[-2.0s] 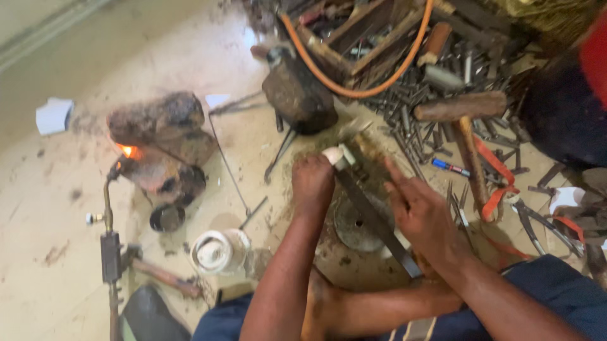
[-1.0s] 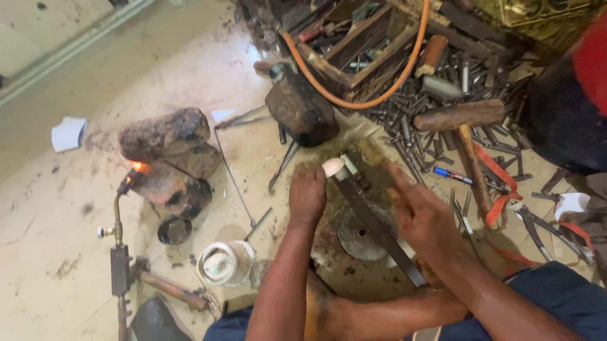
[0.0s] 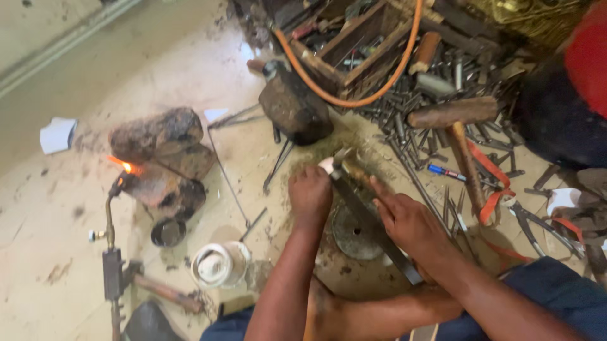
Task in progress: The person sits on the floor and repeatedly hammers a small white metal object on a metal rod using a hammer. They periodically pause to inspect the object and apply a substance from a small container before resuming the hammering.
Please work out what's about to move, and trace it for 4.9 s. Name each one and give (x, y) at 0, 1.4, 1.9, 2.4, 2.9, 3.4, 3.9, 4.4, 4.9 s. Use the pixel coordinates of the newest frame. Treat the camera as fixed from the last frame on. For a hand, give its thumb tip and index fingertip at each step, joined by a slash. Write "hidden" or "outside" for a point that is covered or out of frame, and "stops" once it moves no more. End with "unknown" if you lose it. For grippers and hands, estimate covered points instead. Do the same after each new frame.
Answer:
small wooden-handled hammer: (370, 181) (384, 170) (391, 166) (388, 167) (370, 181) (391, 167) (381, 170) (372, 179) (368, 183)
right hand: (378, 207)/(375, 176) (391, 196)/(389, 188) (392, 188)/(396, 159) (392, 193)/(391, 165) (380, 205)/(376, 176) (395, 190)/(399, 160) (385, 198)/(384, 171) (384, 205)/(381, 175) (379, 205)/(376, 176)

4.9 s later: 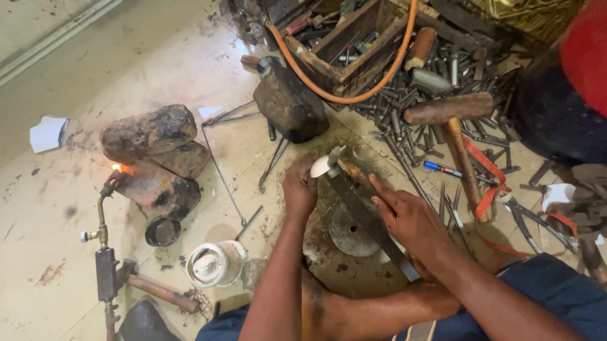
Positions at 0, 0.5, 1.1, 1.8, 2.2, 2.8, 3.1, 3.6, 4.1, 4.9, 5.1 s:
small white metal bowl: (320, 167) (326, 164) (326, 161) (325, 165) (327, 165) (330, 162) (338, 158) (337, 156) (335, 159) (333, 159) (329, 158)
small wooden-handled hammer: (364, 180) (387, 164) (384, 167) (365, 179) (375, 176) (385, 165) (399, 158) (376, 172) (385, 165) (377, 171) (368, 178)
left hand: (317, 168)/(314, 155) (313, 174)/(317, 158) (313, 171)/(313, 159) (321, 177)/(313, 157) (319, 167)/(320, 156) (315, 172)/(317, 156) (328, 163)/(326, 155) (330, 161)/(327, 151) (319, 165)/(320, 150) (324, 170)/(320, 159) (320, 170)/(319, 161)
right hand: (376, 201)/(372, 173) (395, 187)/(397, 157) (385, 192)/(386, 165) (376, 205)/(373, 177) (384, 198)/(382, 170) (394, 196)/(390, 166) (401, 185)/(401, 172) (394, 200)/(389, 171) (395, 192)/(396, 163) (386, 201)/(383, 173) (384, 207)/(379, 177)

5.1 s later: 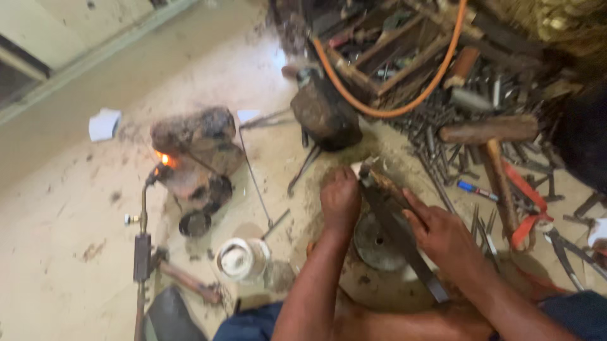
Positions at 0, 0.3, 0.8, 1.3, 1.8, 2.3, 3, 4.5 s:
small white metal bowl: (357, 170) (358, 168) (322, 196) (354, 262) (383, 262) (372, 272) (369, 295) (364, 274)
small wooden-handled hammer: (396, 193) (396, 191) (422, 231) (412, 247) (420, 245) (383, 269) (359, 309) outside
left hand: (347, 180)/(346, 172) (350, 178)/(348, 170) (323, 210)/(317, 191) (357, 277)/(338, 243) (375, 270)/(377, 244) (360, 284)/(367, 253) (351, 303)/(364, 277) (362, 282)/(350, 277)
right hand: (410, 224)/(408, 193) (410, 223)/(407, 193) (442, 238)/(435, 219) (438, 243)/(428, 226) (451, 238)/(437, 213) (404, 258)/(388, 230) (379, 317)/(370, 283) (376, 277)/(372, 266)

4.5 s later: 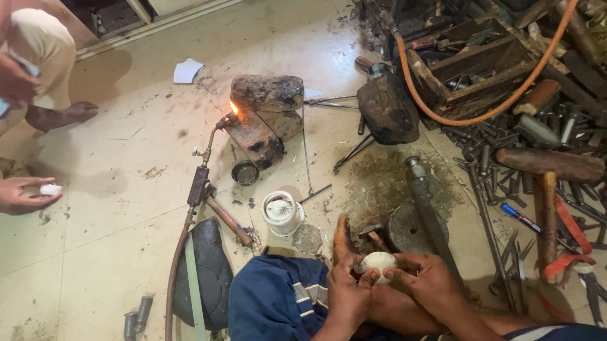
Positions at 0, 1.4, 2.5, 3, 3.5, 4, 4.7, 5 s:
small white metal bowl: (378, 266) (376, 256) (353, 249) (350, 189) (400, 173) stops
small wooden-handled hammer: (386, 250) (386, 250) (390, 251) (494, 183) (476, 162) (468, 155) (473, 158) (463, 154)
left hand: (376, 271)/(365, 264) (384, 267)/(367, 233) (347, 253)/(346, 225) (343, 194)/(347, 173) (384, 176)/(384, 167) (386, 179)/(387, 170) (383, 180)/(392, 164) (384, 178)/(395, 162)
right hand: (389, 273)/(387, 263) (395, 267)/(388, 260) (399, 268)/(394, 242) (477, 210)/(492, 188) (440, 214)/(453, 188) (442, 220)/(449, 188) (455, 212)/(462, 185) (449, 218)/(453, 191)

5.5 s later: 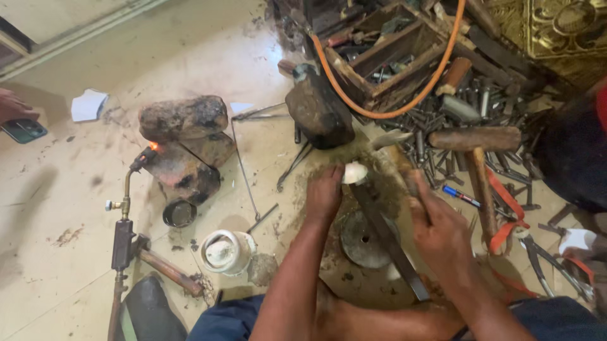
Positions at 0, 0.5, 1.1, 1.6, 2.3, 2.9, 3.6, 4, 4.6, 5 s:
small wooden-handled hammer: (410, 178) (402, 184) (386, 192) (408, 179) (396, 185) (390, 191) (389, 193) (403, 186) (396, 190) (411, 182)
right hand: (406, 205)/(408, 177) (398, 212)/(400, 182) (393, 215)/(393, 187) (405, 205)/(412, 176) (401, 210)/(403, 184) (398, 213)/(398, 187) (399, 216)/(399, 188) (405, 210)/(407, 184) stops

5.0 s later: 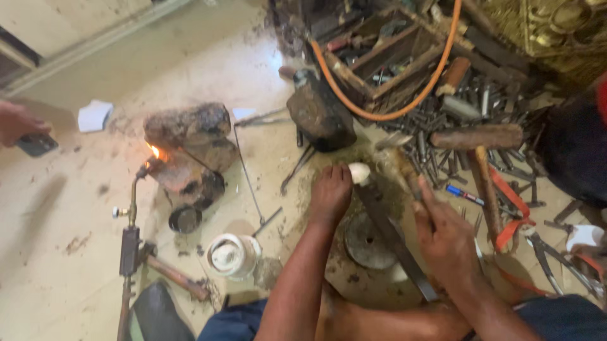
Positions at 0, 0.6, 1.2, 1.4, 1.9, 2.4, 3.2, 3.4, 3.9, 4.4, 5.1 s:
small wooden-handled hammer: (414, 182) (396, 193) (392, 194) (405, 192) (413, 184) (391, 194) (415, 182) (393, 192) (391, 194) (391, 196) (407, 188)
left hand: (343, 180)/(342, 166) (346, 179)/(341, 160) (341, 178)/(347, 164) (342, 177)/(344, 169) (347, 180)/(345, 176) (349, 176)/(357, 160) (341, 175)/(343, 166) (340, 176)/(342, 163) (343, 178)/(340, 162) (340, 179)/(338, 158) (339, 180)/(341, 169)
right hand: (411, 210)/(411, 184) (403, 214)/(404, 192) (403, 217)/(404, 189) (411, 209)/(415, 183) (408, 214)/(409, 186) (402, 216)/(403, 191) (412, 212)/(413, 185) (403, 218)/(405, 190) (402, 216)/(403, 189) (400, 216)/(401, 193) (408, 210)/(410, 181)

